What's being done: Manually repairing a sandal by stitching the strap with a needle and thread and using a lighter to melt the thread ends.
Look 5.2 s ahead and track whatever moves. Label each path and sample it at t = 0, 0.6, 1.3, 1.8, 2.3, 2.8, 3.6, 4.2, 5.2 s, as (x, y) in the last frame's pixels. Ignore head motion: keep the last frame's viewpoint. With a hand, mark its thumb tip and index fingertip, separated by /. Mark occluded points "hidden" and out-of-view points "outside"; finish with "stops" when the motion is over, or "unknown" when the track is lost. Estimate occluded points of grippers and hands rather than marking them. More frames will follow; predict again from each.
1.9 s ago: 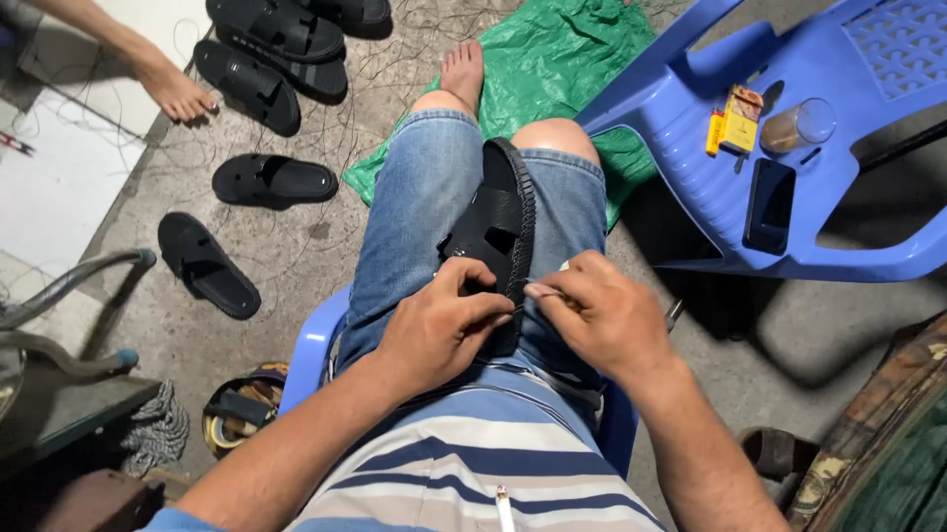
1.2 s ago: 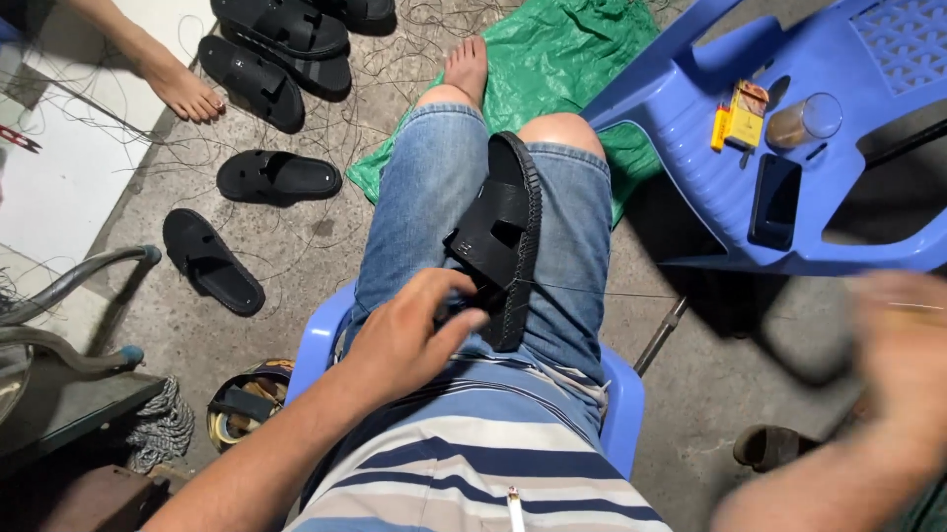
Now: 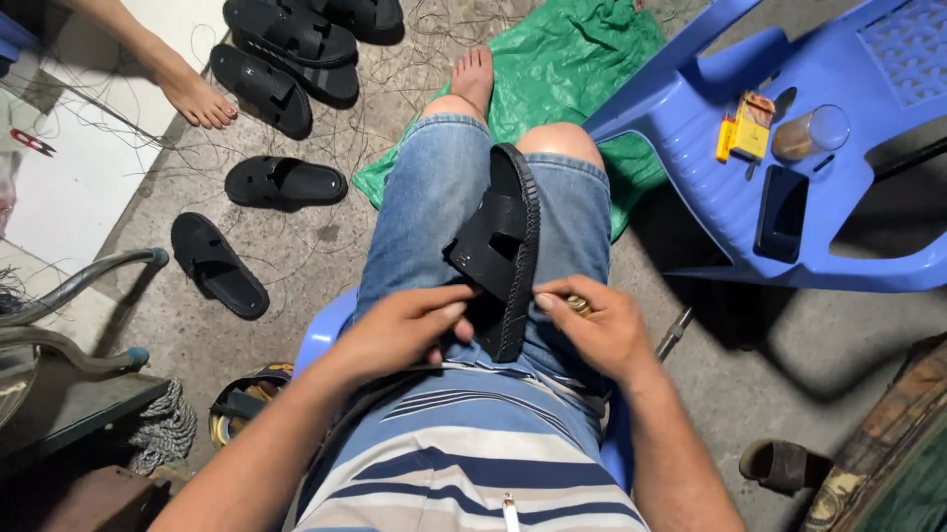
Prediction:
brass-handled stitching awl: (576, 304) (545, 277) (559, 275) (541, 268) (539, 267) (637, 264) (555, 300) (758, 292) (587, 299)
thin black stitching thread: (533, 299) hidden hidden (458, 312) (452, 293) (557, 270) (524, 290) (602, 281) hidden
left hand: (450, 309)/(467, 306) (473, 302)/(476, 281) (503, 298)/(502, 298) (442, 325)/(448, 319) (476, 294)/(466, 280) (477, 298)/(471, 285) (503, 311)/(509, 306) (472, 311)/(474, 289) (487, 301)/(496, 299)
right hand: (549, 299)/(541, 283) (551, 306)/(524, 284) (550, 313)/(527, 284) (544, 301)/(526, 285) (540, 296)/(524, 283) (620, 310)/(579, 264) (538, 302)/(544, 300) (712, 272)/(722, 257) (548, 279)/(542, 272)

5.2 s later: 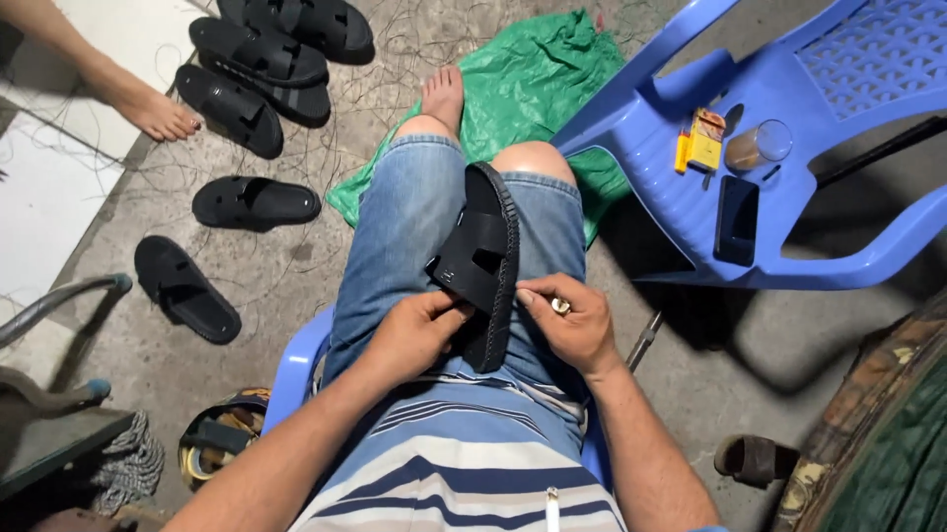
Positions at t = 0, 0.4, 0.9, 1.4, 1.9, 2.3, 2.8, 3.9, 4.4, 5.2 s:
black slide sandal: (479, 263) (481, 261) (485, 261) (484, 246) (473, 276) (460, 284) (486, 287) (477, 262) stops
brass-handled stitching awl: (559, 304) (565, 302) (555, 291) (561, 285) (515, 202) (481, 203) (538, 211) (517, 195) (556, 260) (536, 289)
lit cigarette: (552, 511) (552, 511) (552, 511) (421, 399) (307, 301) (301, 295) (295, 295) hidden (538, 484) (538, 484)
left hand: (464, 311)/(472, 308) (302, 286)/(316, 322) unknown
right hand: (522, 287)/(516, 280) (526, 292)/(523, 287) (521, 286)/(520, 283) (526, 281)/(525, 275) (482, 200)/(481, 170) (452, 212)/(459, 200) (508, 210)/(513, 177) (496, 196)/(494, 163) (527, 269)/(528, 219) (542, 315)/(519, 293)

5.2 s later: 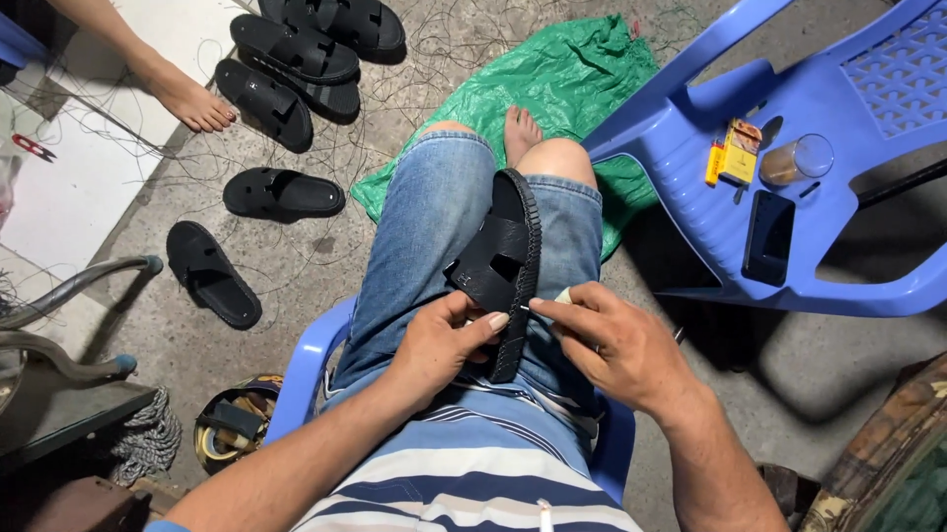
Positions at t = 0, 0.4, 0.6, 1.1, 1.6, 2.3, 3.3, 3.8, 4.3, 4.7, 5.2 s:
brass-handled stitching awl: (553, 303) (555, 297) (557, 297) (552, 298) (547, 295) (541, 295) (586, 335) (568, 336) (943, 370) (584, 311) (578, 321)
thin black stitching thread: hidden hidden hidden hidden (459, 331) (471, 323) (544, 324) (535, 328) (668, 326) (541, 303) (533, 315)
left hand: (504, 320)/(499, 313) (500, 317)/(497, 317) (503, 319)/(499, 318) (515, 321)/(512, 320) (442, 347)/(451, 340) (495, 323)/(475, 328) (518, 316)/(521, 309) (509, 338)/(510, 331) (473, 341)/(482, 321) (443, 359)/(476, 351) (496, 338)/(482, 325)
right hand: (559, 330)/(536, 306) (557, 330)/(532, 305) (556, 334)/(531, 307) (546, 325)/(536, 304) (544, 328)/(531, 301) (540, 327)/(526, 305) (550, 349)/(549, 275) (541, 341)/(539, 334) (819, 344)/(847, 337) (551, 304)/(551, 306) (539, 322)/(537, 310)

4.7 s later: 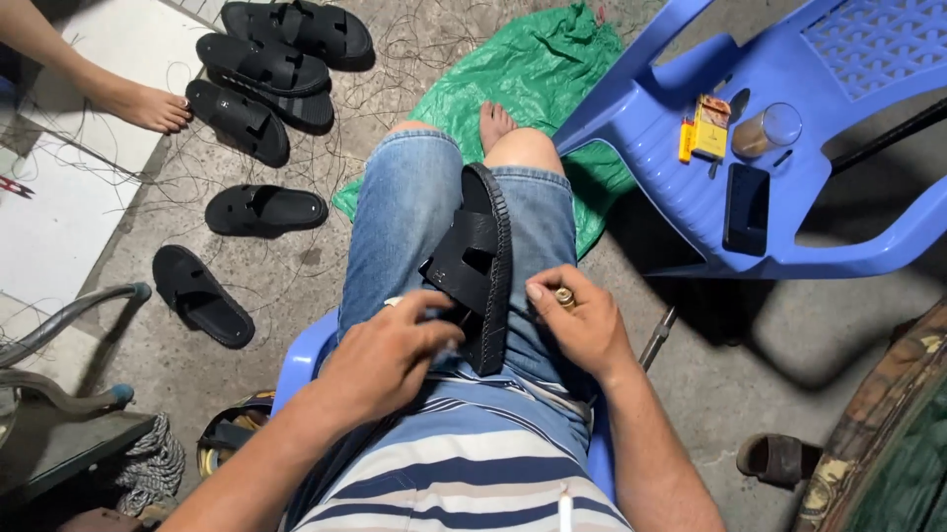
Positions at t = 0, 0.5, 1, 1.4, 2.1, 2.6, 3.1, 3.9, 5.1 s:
brass-handled stitching awl: (564, 297) (559, 307) (568, 290) (521, 288) (518, 281) (522, 273) (513, 272) (582, 276) hidden
thin black stitching thread: (521, 293) (514, 306) (529, 309) hidden hidden (445, 329) (436, 317) (527, 287) (630, 323)
left hand: (426, 356)/(459, 346) (479, 331)/(464, 320) (354, 345)/(381, 335) (405, 322)/(407, 290) (488, 313)/(489, 317) (417, 364)/(425, 354) (460, 315)/(445, 300) (508, 313)/(504, 282) (467, 334)/(468, 318)
right hand: (530, 293)/(532, 295) (520, 311)/(518, 300) (575, 289)/(549, 269) (524, 312)/(510, 294) (525, 310)/(511, 298) (518, 302)/(515, 293) (513, 303)/(502, 290) (592, 320)/(540, 276) (926, 316)/(921, 292)

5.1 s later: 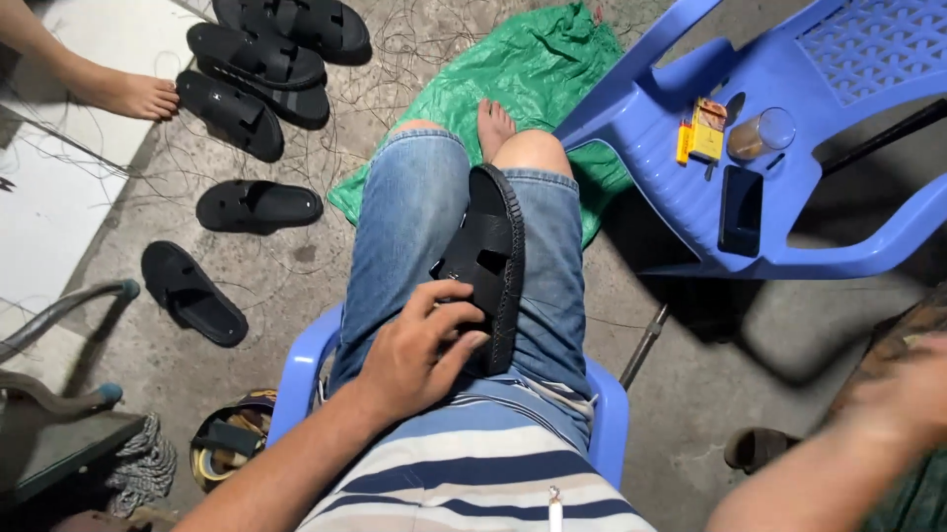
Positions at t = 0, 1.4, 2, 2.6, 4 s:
brass-handled stitching awl: hidden (570, 288) (573, 351) (633, 306) (542, 279)
thin black stitching thread: (629, 325) (522, 283) hidden hidden hidden
left hand: (476, 337)/(475, 321) (461, 316)/(468, 313) (356, 319)/(379, 334) (457, 349)/(449, 300) (484, 306)/(486, 308)
right hand: (914, 320)/(909, 297) (530, 279)/(526, 274) (539, 355)/(541, 361) (634, 315)/(619, 285) (546, 308)/(517, 290)

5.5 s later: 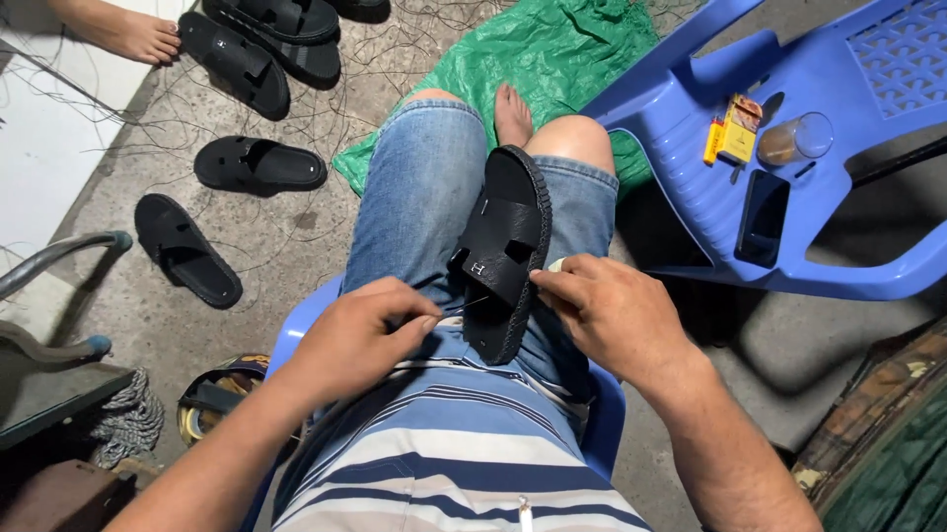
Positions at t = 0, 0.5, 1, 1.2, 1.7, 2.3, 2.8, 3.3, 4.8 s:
brass-handled stitching awl: (553, 267) (544, 265) (557, 273) (626, 273) (597, 291) (551, 290) (560, 309) hidden (644, 269)
thin black stitching thread: (462, 310) (436, 300) (450, 299) (560, 268) (556, 275) (514, 265) (530, 295) (641, 300) (573, 259)
left hand: (430, 325)/(439, 320) (470, 298)/(450, 291) (478, 303)/(461, 305) (457, 301)/(437, 296) (518, 290)/(521, 282) (499, 263)/(507, 259) (505, 321)/(511, 316) (478, 327)/(478, 305) (288, 298)/(313, 300)
right hand: (546, 298)/(534, 281) (537, 295)/(525, 280) (563, 310)/(532, 283) (628, 311)/(587, 261) (612, 306)/(575, 261) (514, 279)/(513, 269) (534, 314)/(533, 303) (862, 296)/(888, 288) (637, 281)/(626, 245)

